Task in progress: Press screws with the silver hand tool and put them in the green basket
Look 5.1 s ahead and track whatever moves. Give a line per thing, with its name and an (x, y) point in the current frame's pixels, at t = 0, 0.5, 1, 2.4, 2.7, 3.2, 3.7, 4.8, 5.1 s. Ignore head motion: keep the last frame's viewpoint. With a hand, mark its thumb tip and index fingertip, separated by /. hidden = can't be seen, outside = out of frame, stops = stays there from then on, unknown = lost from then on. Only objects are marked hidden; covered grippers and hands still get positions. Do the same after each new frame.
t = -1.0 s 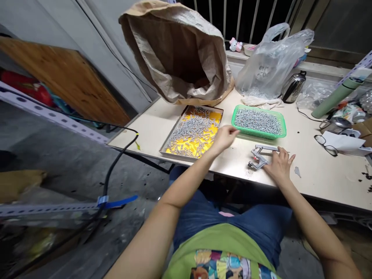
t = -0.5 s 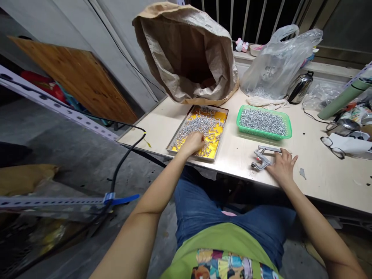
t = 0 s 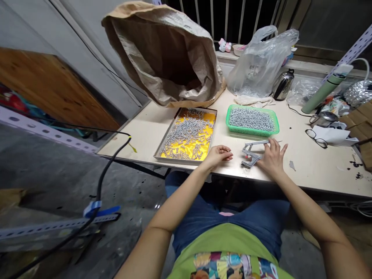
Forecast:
small silver screw: (230, 153) (243, 157) (241, 158) (255, 121) hidden hidden hidden hidden hidden
left hand: (234, 153)/(229, 151) (244, 161)/(237, 143) (243, 163)/(239, 143) (256, 121)/(253, 120) (230, 131)/(231, 133) (192, 152)/(193, 153) (244, 158)/(240, 145) (246, 165)/(241, 145) (243, 154)/(237, 150)
right hand: (252, 153)/(261, 144) (251, 154)/(259, 140) (252, 155)/(260, 141) (258, 154)/(270, 149) (257, 154)/(267, 149) (256, 155)/(266, 150) (252, 155)/(262, 143) (253, 156)/(262, 144) (255, 155)/(258, 155)

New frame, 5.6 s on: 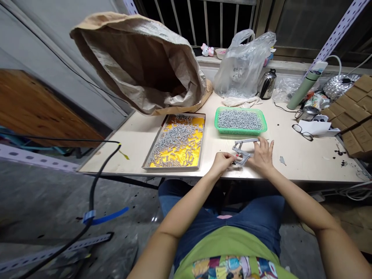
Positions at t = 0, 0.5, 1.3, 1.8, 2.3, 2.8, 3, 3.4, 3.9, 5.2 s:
small silver screw: hidden hidden (214, 149) (236, 158) (237, 158) (236, 159) (235, 160) (230, 159) (236, 160) hidden
left hand: (238, 157)/(235, 160) (220, 120)/(220, 119) (215, 150)/(214, 151) (237, 159)/(236, 160) (237, 159)/(236, 160) (238, 159)/(235, 161) (238, 159)/(235, 161) (229, 151)/(229, 157) (240, 160)/(237, 162) (181, 163)/(180, 164)
right hand: (244, 150)/(253, 142) (248, 153)/(257, 146) (243, 154)/(254, 142) (244, 152)/(253, 140) (245, 153)/(255, 140) (245, 153)/(254, 141) (246, 152)/(253, 143) (245, 153)/(251, 151) (245, 150)/(251, 144) (247, 154)/(255, 148)

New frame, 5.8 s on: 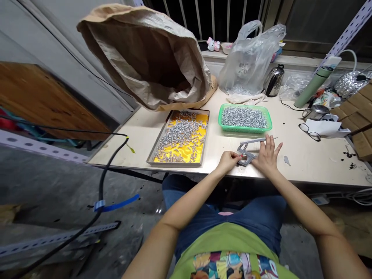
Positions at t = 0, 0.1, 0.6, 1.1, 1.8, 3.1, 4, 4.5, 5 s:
small silver screw: (242, 157) (242, 157) (240, 158) (242, 159) (234, 155) hidden hidden hidden hidden
small silver screw: hidden hidden hidden hidden hidden (189, 139) (243, 157) stops
left hand: (240, 157)/(240, 159) (240, 158)/(240, 159) (240, 160)/(240, 163) (242, 160)/(242, 163) (236, 151)/(233, 157) (190, 140)/(190, 144) (242, 156)/(241, 158) (239, 158)/(240, 160) (240, 161)/(240, 163)
right hand: (248, 152)/(258, 141) (249, 152)/(259, 140) (250, 153)/(260, 139) (251, 153)/(262, 138) (251, 153)/(255, 153) (249, 153)/(258, 146) (250, 153)/(260, 142) (251, 152)/(261, 141) (250, 152)/(258, 143)

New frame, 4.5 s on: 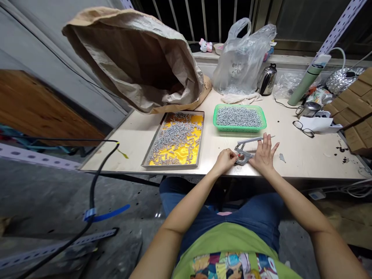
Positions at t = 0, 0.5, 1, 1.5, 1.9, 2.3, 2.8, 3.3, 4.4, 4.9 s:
small silver screw: (238, 157) (238, 158) (233, 156) (237, 140) hidden hidden hidden hidden hidden hidden
small silver screw: hidden hidden hidden hidden hidden hidden hidden (185, 140) (235, 156) (234, 159)
left hand: (236, 157)/(237, 160) (237, 160)/(236, 162) (237, 148)/(235, 161) (239, 137)/(237, 142) (217, 121)/(218, 123) (185, 153)/(183, 154) (182, 148)/(185, 144) (187, 144)/(189, 139) (236, 160)/(230, 140) (238, 164)/(231, 143)
right hand: (247, 151)/(257, 139) (246, 151)/(253, 142) (244, 153)/(249, 153) (246, 149)/(256, 142) (245, 150)/(255, 144) (242, 152)/(251, 145) (242, 152)/(251, 146) (241, 152)/(251, 145) (245, 152)/(251, 139) (246, 153)/(250, 139)

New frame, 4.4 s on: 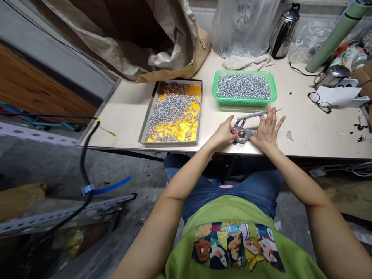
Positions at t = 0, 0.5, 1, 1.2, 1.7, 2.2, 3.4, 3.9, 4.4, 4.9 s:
silver hand press tool: (246, 129) (246, 130) (243, 133) (243, 133) (247, 131) (245, 132) (274, 116) (271, 117) (270, 113) (266, 116)
small silver screw: (238, 133) (237, 136) (230, 129) (225, 125) (240, 134) (235, 131) hidden hidden hidden hidden
left hand: (239, 137)/(233, 115) (241, 141)/(234, 119) (232, 124)/(224, 118) (226, 121)/(223, 118) (242, 135)/(237, 138) (234, 129)/(233, 133) (246, 130)/(246, 129) (239, 91)/(236, 84) (189, 122)/(189, 119) (188, 122)/(188, 121)
right hand: (249, 128)/(257, 114) (250, 130)/(256, 114) (245, 129)/(254, 126) (245, 132)/(252, 133) (252, 128)/(256, 123) (249, 131)/(254, 120) (266, 114)/(281, 111) (266, 114)/(280, 111) (264, 116)/(276, 109) (261, 116)/(273, 110)

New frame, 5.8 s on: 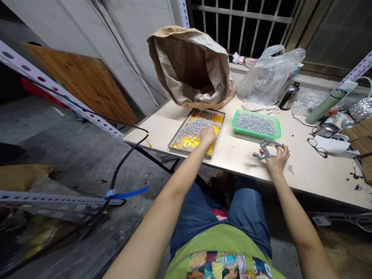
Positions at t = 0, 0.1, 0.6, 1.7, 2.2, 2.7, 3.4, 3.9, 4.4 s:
silver hand press tool: (266, 150) (266, 150) (256, 155) (249, 155) (247, 156) (245, 157) (250, 155) (255, 154) (255, 155)
small silver screw: hidden hidden (230, 145) (241, 158) (240, 159) (242, 158) (245, 158) (258, 124) hidden
left hand: (214, 136)/(215, 135) (214, 137)/(215, 136) (229, 143)/(226, 136) (241, 161)/(237, 145) (241, 161)/(237, 146) (242, 156)/(241, 159) (249, 159)/(247, 160) (259, 126)/(258, 128) unknown
right hand: (263, 149)/(272, 146) (262, 149)/(272, 146) (256, 153)/(265, 145) (251, 155)/(257, 143) (250, 154)/(255, 148) (254, 157)/(255, 154) (253, 155)/(259, 150) (258, 157)/(267, 151) (255, 158)/(263, 152)

